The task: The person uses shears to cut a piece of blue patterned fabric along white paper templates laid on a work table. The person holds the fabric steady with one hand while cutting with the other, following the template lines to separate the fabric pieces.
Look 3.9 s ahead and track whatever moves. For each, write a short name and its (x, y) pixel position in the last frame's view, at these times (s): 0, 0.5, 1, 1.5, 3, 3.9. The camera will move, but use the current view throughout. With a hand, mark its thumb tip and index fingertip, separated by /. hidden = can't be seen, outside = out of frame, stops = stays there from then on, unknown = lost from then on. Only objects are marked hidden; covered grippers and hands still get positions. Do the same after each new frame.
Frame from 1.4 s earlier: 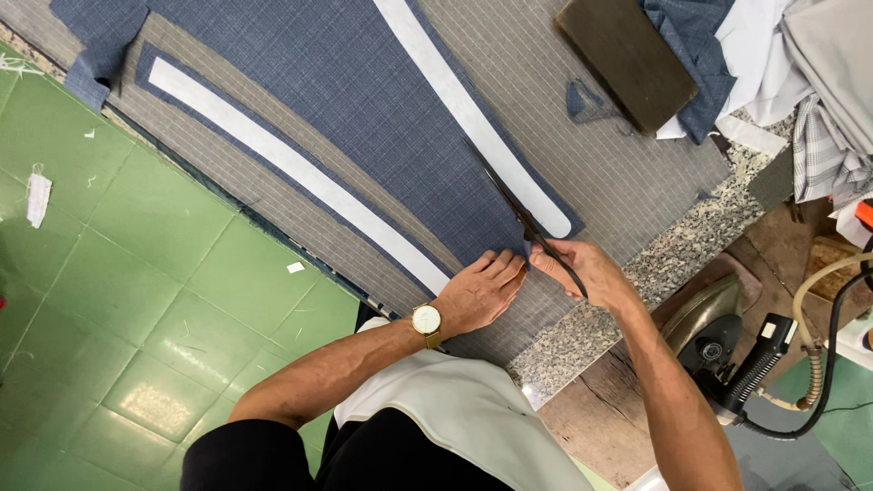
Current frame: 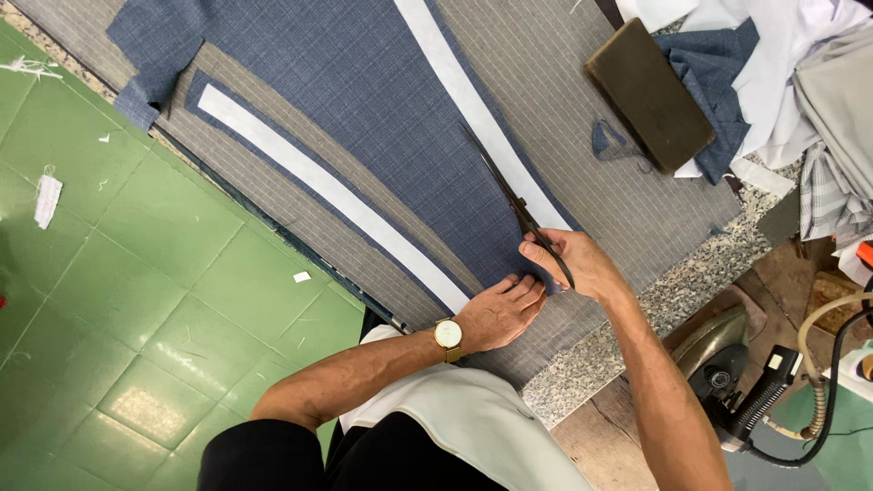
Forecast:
large dark metal shears: (518, 209) (511, 199) (501, 188) (491, 170) (461, 129) (428, 88)
left hand: (530, 317)/(541, 300) (529, 318)/(541, 301) (527, 317)/(539, 302) (526, 318)/(539, 300) (520, 323)/(539, 299) (484, 296)/(485, 270)
right hand: (520, 248)/(526, 249) (515, 239)/(521, 245) (504, 225)/(508, 228) (493, 204)/(501, 214) (460, 167)/(473, 180) (423, 126)/(455, 157)

